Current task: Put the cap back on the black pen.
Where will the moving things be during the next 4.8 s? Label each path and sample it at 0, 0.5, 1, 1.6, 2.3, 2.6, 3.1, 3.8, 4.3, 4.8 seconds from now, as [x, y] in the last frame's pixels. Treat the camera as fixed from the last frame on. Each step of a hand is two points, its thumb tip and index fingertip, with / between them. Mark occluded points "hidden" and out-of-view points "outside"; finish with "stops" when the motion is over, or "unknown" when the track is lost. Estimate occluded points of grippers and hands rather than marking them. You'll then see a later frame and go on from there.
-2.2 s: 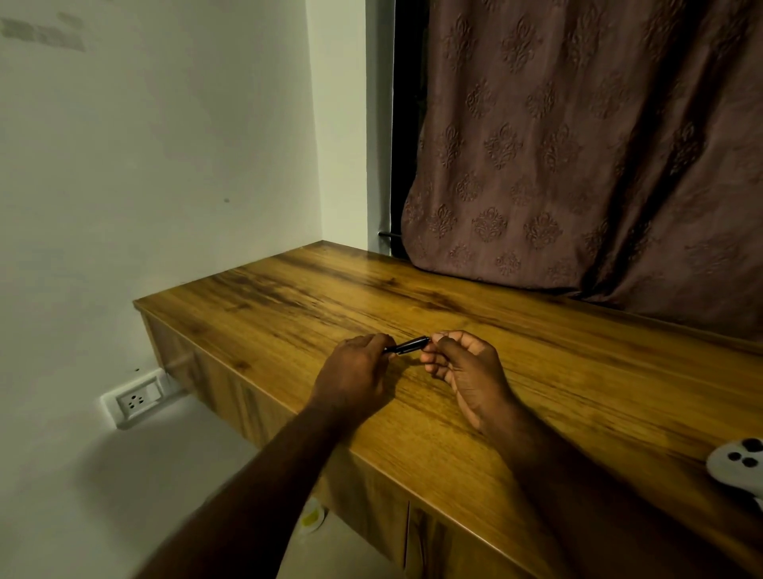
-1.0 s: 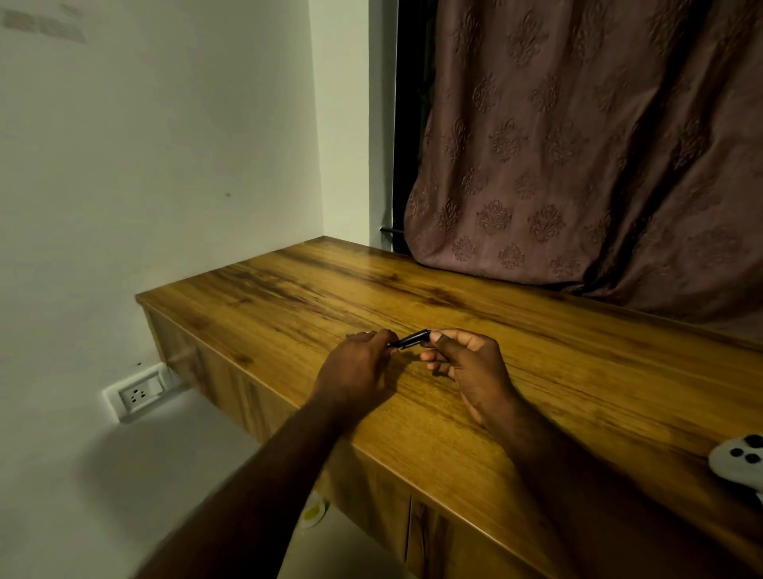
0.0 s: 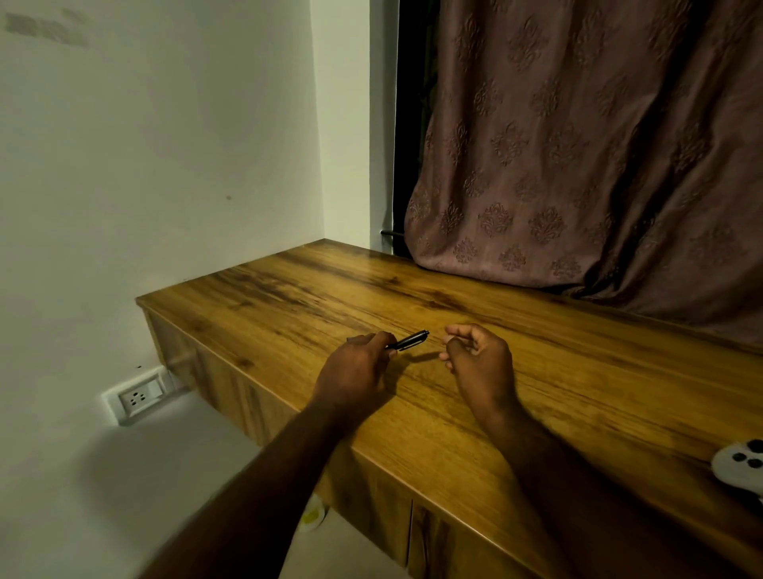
right hand: [451, 336]/[445, 324] [441, 338]/[436, 324] [465, 347]/[464, 352] [457, 351]/[458, 357] [462, 334]/[462, 329] [434, 336]/[425, 328] [431, 336]/[425, 330] [434, 341]/[425, 336] [433, 340]/[428, 339] [433, 341]/[429, 344]

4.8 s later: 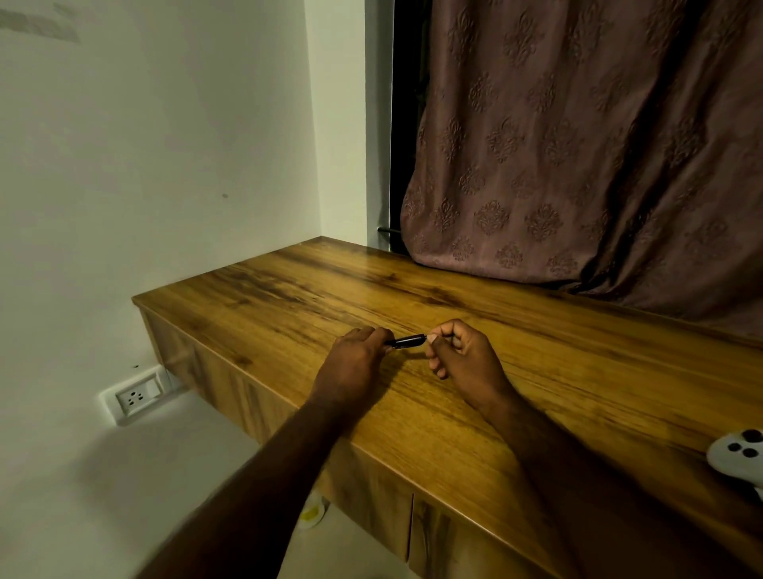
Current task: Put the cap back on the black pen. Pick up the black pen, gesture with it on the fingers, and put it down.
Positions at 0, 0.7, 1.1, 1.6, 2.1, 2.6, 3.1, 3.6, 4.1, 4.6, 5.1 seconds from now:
black pen: [401, 343] [402, 341] [400, 337] [399, 338] [400, 340] [405, 339] [417, 327] [421, 297] [437, 303] [451, 300] [460, 297]
small black pen cap: hidden [451, 338] [451, 326] [432, 329] [428, 331] hidden hidden hidden hidden hidden hidden
left hand: [406, 348]/[397, 343] [401, 341]/[395, 338] [393, 348]/[392, 335] [399, 351]/[394, 332] [400, 351]/[395, 336] [398, 355]/[399, 334] [400, 343]/[395, 338] [397, 337]/[395, 338] [395, 342]/[402, 348] [392, 355]/[401, 350] [384, 332]/[400, 344]
right hand: [432, 336]/[428, 339] [446, 342]/[449, 330] [455, 327]/[452, 323] [438, 328]/[436, 323] [432, 329]/[432, 326] [432, 317]/[431, 335] [436, 307]/[432, 314] [441, 273]/[415, 278] [464, 260]/[442, 285] [488, 259]/[458, 280] [499, 257]/[469, 276]

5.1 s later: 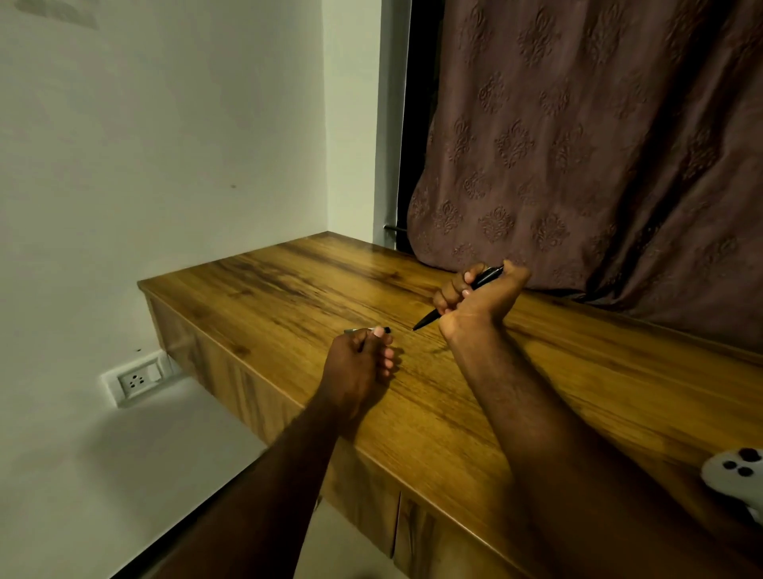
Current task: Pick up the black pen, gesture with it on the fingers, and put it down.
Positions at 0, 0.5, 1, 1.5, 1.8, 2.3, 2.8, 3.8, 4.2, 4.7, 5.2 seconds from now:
left hand: [382, 329]/[397, 342] [356, 309]/[396, 338] [340, 305]/[402, 341] [392, 356]/[401, 323] [392, 358]/[403, 331] [393, 359]/[402, 336] [394, 358]/[405, 340] stops
right hand: [501, 260]/[469, 277] [497, 255]/[463, 274] [497, 256]/[460, 275] [510, 256]/[472, 274] [505, 254]/[469, 273] [492, 255]/[460, 278] [485, 258]/[454, 282] [486, 258]/[454, 282] [486, 259]/[455, 282] [491, 258]/[456, 281] [487, 253]/[457, 277]

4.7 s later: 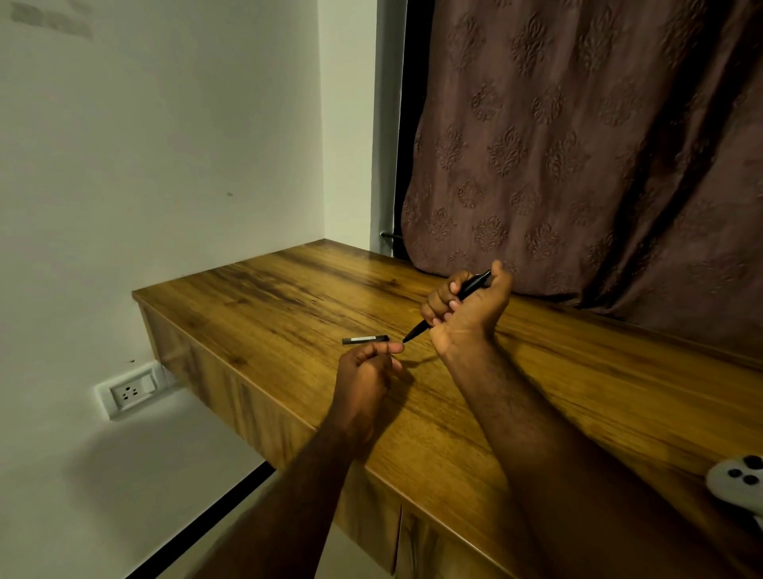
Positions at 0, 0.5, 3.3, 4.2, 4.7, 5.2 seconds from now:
black pen: [448, 306] [447, 304] [445, 291] [383, 317] [374, 345] [373, 346]
left hand: [391, 364]/[405, 348] [392, 365]/[405, 350] [405, 350]/[384, 310] [335, 337]/[344, 335] [326, 346]/[331, 349] [328, 349]/[329, 349]
right hand: [489, 266]/[455, 289] [486, 261]/[456, 286] [503, 257]/[460, 270] [395, 309]/[405, 302] [389, 347]/[388, 342] [388, 350]/[388, 341]

